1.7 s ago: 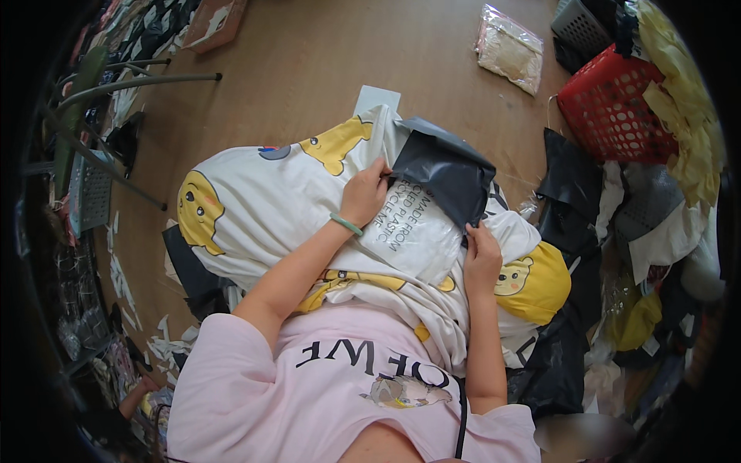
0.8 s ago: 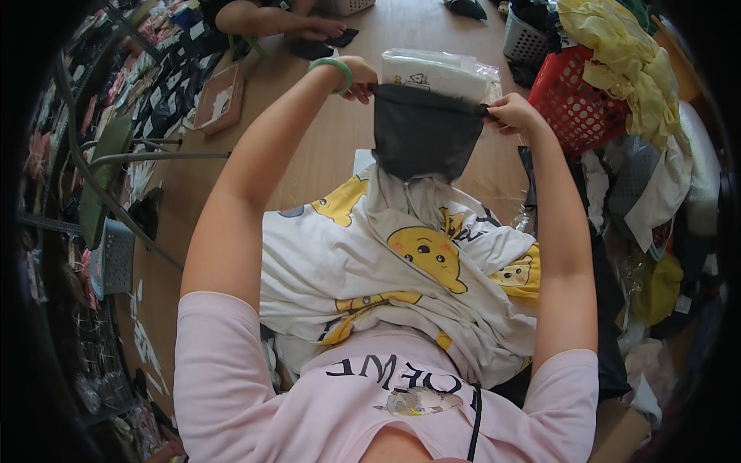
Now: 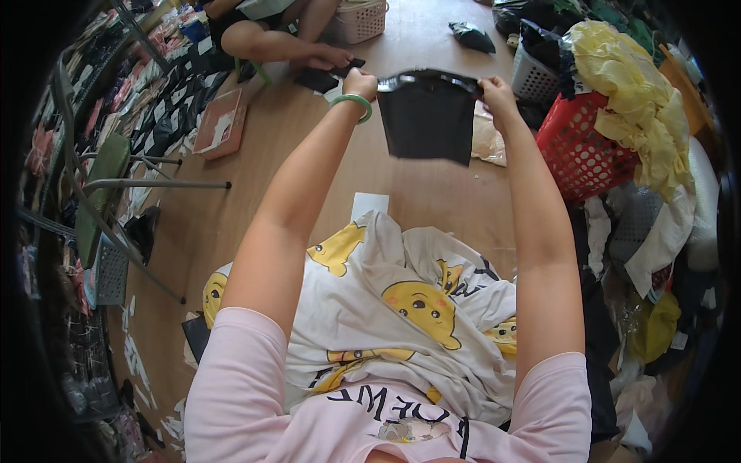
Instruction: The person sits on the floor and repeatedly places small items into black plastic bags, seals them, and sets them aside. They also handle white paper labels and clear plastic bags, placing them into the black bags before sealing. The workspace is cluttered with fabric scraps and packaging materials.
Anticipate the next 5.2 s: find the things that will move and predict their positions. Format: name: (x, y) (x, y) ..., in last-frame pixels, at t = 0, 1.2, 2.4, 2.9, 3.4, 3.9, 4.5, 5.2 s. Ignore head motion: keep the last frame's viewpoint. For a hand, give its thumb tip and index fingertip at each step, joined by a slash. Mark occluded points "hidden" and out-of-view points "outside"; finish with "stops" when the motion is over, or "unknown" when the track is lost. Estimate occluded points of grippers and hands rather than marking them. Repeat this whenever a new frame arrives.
black plastic mailer bag: (427, 118) (410, 175) (411, 165) stops
thin clear adhesive liner strip: hidden hidden hidden hidden hidden (390, 206) (533, 263) (577, 309)
left hand: (371, 81)/(373, 80) (381, 207)/(377, 211) (379, 201)/(383, 207) (381, 201)/(383, 206) (378, 199)/(382, 205) (379, 200)/(384, 205) (374, 201)/(376, 207) (357, 199)/(357, 200)
right hand: (480, 82)/(478, 83) (395, 182)/(396, 162) (380, 208)/(384, 202) (385, 204)/(388, 201) (381, 206)/(385, 200) (390, 203)/(394, 201) (560, 245)/(557, 246) (585, 270)/(584, 271)

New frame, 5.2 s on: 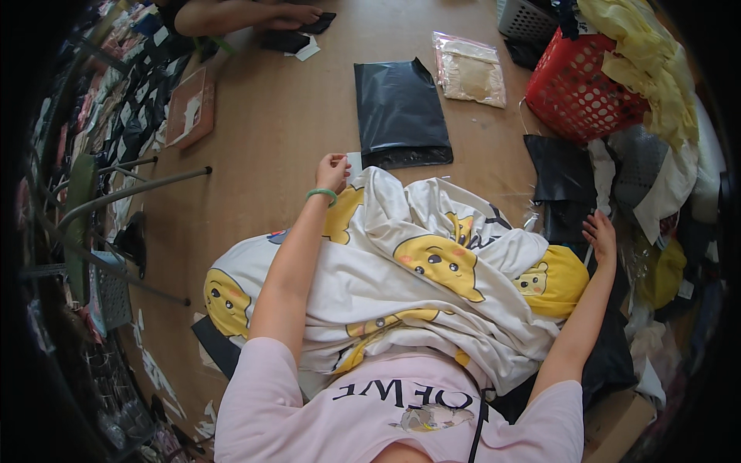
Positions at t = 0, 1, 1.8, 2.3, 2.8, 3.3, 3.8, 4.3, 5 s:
black plastic mailer bag: (401, 113) (400, 110) (398, 106) (399, 103) (399, 101) (395, 101) (398, 95) (400, 93) (399, 169)
left hand: (345, 156)/(345, 157) (357, 163)/(385, 144) (365, 157)/(368, 151) (365, 133)/(361, 135) (365, 129)/(363, 131) (362, 135)/(356, 135) (393, 138)/(392, 113) (352, 156)/(333, 148) (355, 163)/(349, 146)
right hand: (594, 211)/(593, 211) (456, 151)/(429, 136) (447, 148)/(437, 136) (444, 127)/(446, 132) (440, 125)/(449, 131) (420, 119)/(424, 101) (392, 143)/(392, 116) (403, 133)/(393, 107) (411, 175)/(412, 144)

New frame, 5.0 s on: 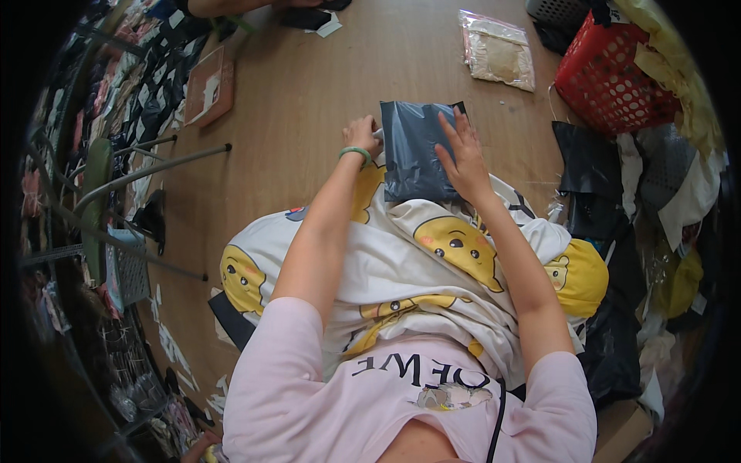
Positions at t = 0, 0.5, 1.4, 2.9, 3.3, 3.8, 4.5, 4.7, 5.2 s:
black plastic mailer bag: (423, 150) (435, 175) stops
white shipping label: (377, 139) (419, 149) (434, 214) (437, 262) (439, 258) (432, 240) (445, 214) (436, 211) (466, 203)
left hand: (379, 142)/(372, 124) (405, 157)/(412, 148) (412, 188)/(423, 176) (443, 191)/(443, 193) (446, 193)/(445, 190) (454, 206)/(453, 200) (448, 183)/(442, 187) (458, 190)/(450, 191) (425, 179)/(429, 184)
right hand: (435, 157)/(437, 125) (448, 139)/(436, 129) (468, 219)/(469, 186) (446, 204)/(446, 182) (450, 200)/(449, 179) (458, 195)/(444, 185) (480, 187)/(456, 181) (489, 180)/(455, 179) (484, 177)/(461, 174)

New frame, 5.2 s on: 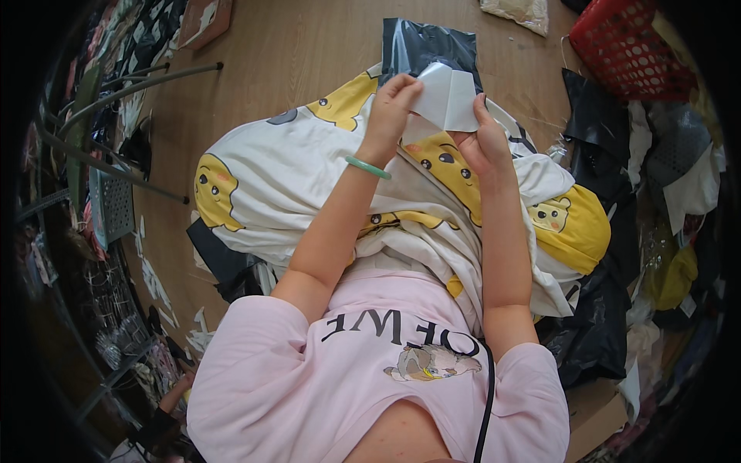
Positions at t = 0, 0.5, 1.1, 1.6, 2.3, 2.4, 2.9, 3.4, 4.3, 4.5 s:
black plastic mailer bag: (431, 53) (431, 53) (431, 53) (431, 53) (412, 51) (422, 51) (429, 47) (462, 32) hidden hidden
white shipping label: (460, 102) (464, 86) (462, 116) (528, 103) (436, 69) (440, 73) (441, 85) (482, 104) hidden hidden
translucent label backing sheet: (430, 93) (417, 79) (419, 85) (302, 89) (306, 100) stops
left hand: (417, 84)/(422, 91) (393, 73)/(402, 79) (395, 78)/(403, 82) (272, 96)/(284, 89) (391, 74)/(382, 78) (398, 78)/(395, 84) (403, 74)/(395, 77) (431, 76)/(434, 74) (373, 87)/(387, 92) (372, 87)/(384, 93)
right hand: (482, 94)/(458, 89) (509, 100)/(464, 86) (470, 98)/(451, 95) (542, 97)/(533, 90) (406, 80)/(412, 63) (411, 56)/(426, 47) (432, 64)/(446, 50) (482, 84)/(470, 83) (521, 19)/(548, 23) (496, 23)/(530, 3)

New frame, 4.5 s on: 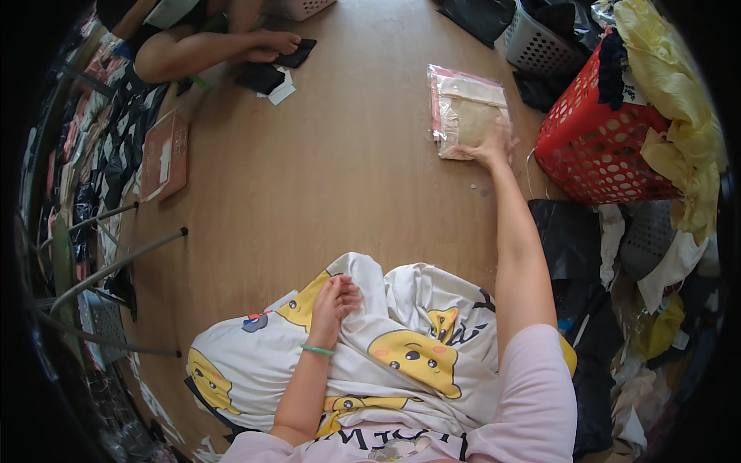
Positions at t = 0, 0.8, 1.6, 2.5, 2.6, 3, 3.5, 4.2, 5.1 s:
beige garment in clear bag: (472, 116) (490, 127) (465, 130) (443, 223) (444, 225) (444, 231) (431, 230) (434, 217) (442, 233)
white shipping label: hidden (461, 103) (310, 231) (339, 241) (340, 239) (334, 249) stops
left hand: (335, 280)/(349, 281) (448, 92)/(442, 94) (291, 246)/(286, 248) (336, 273)/(328, 273) (330, 271)/(321, 271) (361, 264)/(359, 244) (387, 243)/(402, 235) (412, 212)/(406, 189) (420, 230)/(424, 190)
right hand: (459, 152)/(493, 116) (480, 144)/(487, 134) (467, 185)/(468, 161) (446, 289)/(448, 265) (457, 299)/(459, 279) (491, 284)/(487, 255) (479, 271)/(473, 254) (445, 214)/(466, 212) (600, 379)/(599, 376)

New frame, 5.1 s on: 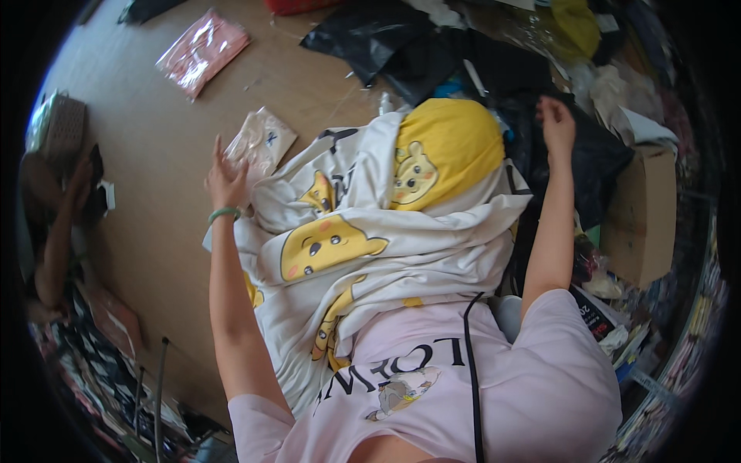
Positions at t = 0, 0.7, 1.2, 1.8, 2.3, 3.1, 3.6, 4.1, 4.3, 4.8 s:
beige garment in clear bag: (258, 146) (245, 160) stops
small white sticker: hidden hidden (433, 47) (286, 204) (302, 216) (314, 217) (317, 221) stops
left hand: (246, 162)/(216, 139) (244, 232)/(227, 223) (286, 186)/(272, 179) (289, 219)/(285, 217) (300, 222)/(297, 218) (286, 224)/(286, 224) (289, 216)/(301, 212) (287, 218)/(300, 212) stops
right hand: (537, 99)/(534, 97) (485, 117)/(493, 111) (451, 69)/(444, 54) (309, 223)/(282, 203) (312, 213)/(285, 211) (310, 193)/(304, 186) (308, 203)/(304, 201) (309, 206)/(305, 204) (310, 206)/(306, 203) (309, 215)/(291, 205)

